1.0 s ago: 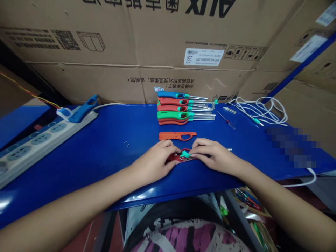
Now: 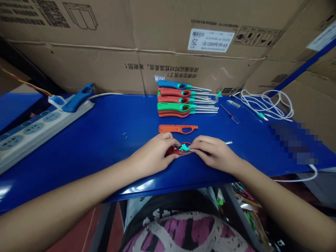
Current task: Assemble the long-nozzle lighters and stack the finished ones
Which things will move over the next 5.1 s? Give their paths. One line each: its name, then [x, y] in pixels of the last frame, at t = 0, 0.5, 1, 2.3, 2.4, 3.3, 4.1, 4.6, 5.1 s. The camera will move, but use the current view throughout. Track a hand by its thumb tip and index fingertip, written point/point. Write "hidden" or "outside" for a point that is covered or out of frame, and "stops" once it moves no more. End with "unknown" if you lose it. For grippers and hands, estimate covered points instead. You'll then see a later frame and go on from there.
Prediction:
small clear gas tank: [234, 104] [234, 104] [234, 104] [234, 104] [234, 104] hidden [177, 132] [179, 136] [184, 141]
left hand: [178, 154]/[181, 148] [178, 154]/[181, 149] [177, 154]/[181, 149] [179, 153]/[186, 144] [181, 154]/[186, 147] [180, 152]/[180, 149] [180, 139]/[181, 136] [182, 141]/[183, 138] [180, 142]/[186, 143]

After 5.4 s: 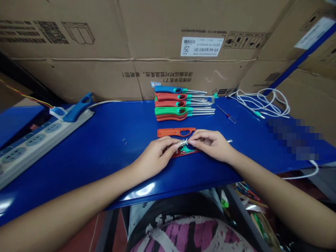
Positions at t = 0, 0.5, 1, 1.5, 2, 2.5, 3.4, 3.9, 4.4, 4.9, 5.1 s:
small clear gas tank: [182, 143] [182, 145] [182, 145] [181, 146] [179, 147] [184, 147] [183, 147] [181, 147] [172, 152] stops
left hand: [179, 145]/[184, 147] [180, 147]/[185, 149] [180, 147]/[186, 148] [181, 148]/[187, 146] [181, 148]/[186, 143] [184, 156]/[183, 148] [183, 153]/[188, 150] [177, 152]/[182, 151] [170, 156]/[171, 153] stops
right hand: [190, 143]/[188, 143] [191, 142]/[191, 143] [190, 143]/[190, 144] [189, 143]/[189, 145] [188, 143]/[191, 145] [189, 140]/[192, 142] [188, 142]/[190, 145] [188, 141]/[190, 145] [189, 137]/[190, 142] [189, 142]/[184, 143] [188, 151]/[180, 148]

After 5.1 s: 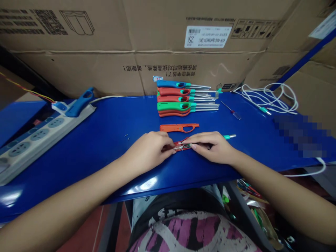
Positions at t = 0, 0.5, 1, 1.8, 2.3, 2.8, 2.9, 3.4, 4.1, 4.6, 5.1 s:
orange-red lighter cover half: [178, 127] [178, 127] [178, 127] [178, 127] [178, 127] [178, 127] [178, 127] [178, 127] [179, 128] [189, 128] [195, 128]
left hand: [175, 150]/[176, 150] [175, 150]/[176, 151] [175, 149]/[176, 150] [181, 154]/[186, 147] [178, 151]/[190, 147] [177, 150]/[190, 147] [176, 150]/[189, 147] [174, 150]/[190, 146] [175, 150]/[188, 146] [177, 147]/[189, 146] [175, 139]/[184, 134]
right hand: [191, 146]/[183, 144] [193, 150]/[184, 147] [192, 151]/[182, 148] [198, 143]/[196, 143] [198, 145]/[195, 144] [199, 145]/[194, 143] [200, 144]/[195, 143] [202, 142]/[198, 143] [203, 138]/[196, 134] [208, 134]/[203, 134] [208, 134]/[208, 133]

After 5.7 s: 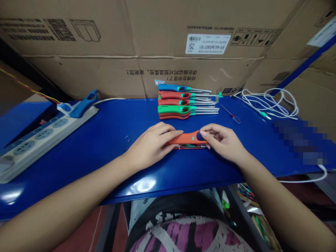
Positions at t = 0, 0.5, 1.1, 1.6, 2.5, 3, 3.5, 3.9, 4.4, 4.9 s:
red lighter body with long metal nozzle: [186, 147] [183, 147] [183, 147] [183, 147] [183, 146] [183, 146] [185, 143] stops
orange-red lighter cover half: [187, 139] [180, 142] [180, 142] [180, 142] [180, 143] [180, 143] [182, 141] [184, 137] [183, 138] [183, 141]
left hand: [176, 143]/[184, 133] [168, 150]/[173, 141] [169, 149]/[172, 142] [170, 148]/[174, 142] [170, 148]/[172, 143] [170, 148]/[171, 143] [174, 146]/[173, 142] [172, 140]/[172, 136] [175, 142]/[175, 138] [179, 147]/[179, 142]
right hand: [199, 134]/[199, 134] [189, 149]/[188, 138] [188, 148]/[186, 138] [188, 148]/[186, 139] [188, 148]/[186, 138] [188, 148]/[185, 138] [194, 144]/[188, 138] [196, 142]/[198, 138] [194, 143]/[193, 137] [196, 143]/[196, 141]

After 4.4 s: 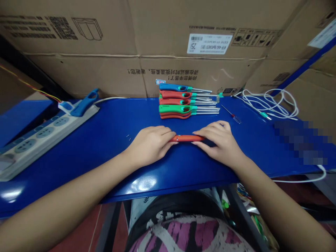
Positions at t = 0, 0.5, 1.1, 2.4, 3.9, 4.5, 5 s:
red lighter body with long metal nozzle: [187, 139] [187, 141] [188, 136] [187, 139] [184, 140] [179, 143] [181, 145]
orange-red lighter cover half: [184, 137] [184, 140] [186, 135] [184, 137] [181, 139] [176, 142] [178, 143]
left hand: [176, 142]/[176, 137] [181, 146]/[180, 141] [178, 142]/[180, 137] [178, 144]/[173, 139] [176, 143]/[178, 138] [181, 148]/[176, 151] [181, 149]/[183, 146]
right hand: [195, 142]/[194, 136] [197, 143]/[197, 141] [201, 138]/[200, 135] [199, 140]/[200, 138] [198, 139]/[194, 135] [198, 144]/[193, 142] [198, 145]/[193, 144]

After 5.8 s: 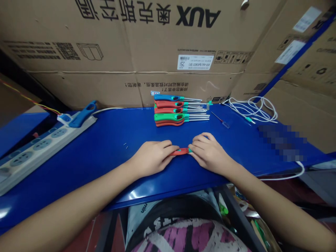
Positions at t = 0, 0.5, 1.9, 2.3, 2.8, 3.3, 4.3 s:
red lighter body with long metal nozzle: [179, 152] [183, 149] [176, 155] [181, 152] [187, 148] [187, 148] [184, 148]
orange-red lighter cover half: [176, 150] [180, 148] [175, 154] [179, 151] [185, 147] [185, 147] [182, 147]
small screwdriver with clear red handle: [222, 121] [222, 121] [132, 138] [153, 125] [193, 123] [191, 126] [180, 138]
tiny silver screw: [127, 147] [127, 147] [125, 149] [137, 139] [173, 137] [172, 141] [176, 155]
left hand: [175, 155]/[179, 149] [174, 153]/[176, 146] [174, 159]/[180, 148] [177, 158]/[179, 149] [175, 144]/[173, 137] [174, 143]/[174, 143] [177, 158]/[173, 158]
right hand: [191, 151]/[189, 150] [207, 145]/[201, 140] [133, 134]/[133, 138] [156, 114]/[156, 121] [197, 113]/[195, 120] [196, 114]/[193, 121] [180, 134]/[180, 136]

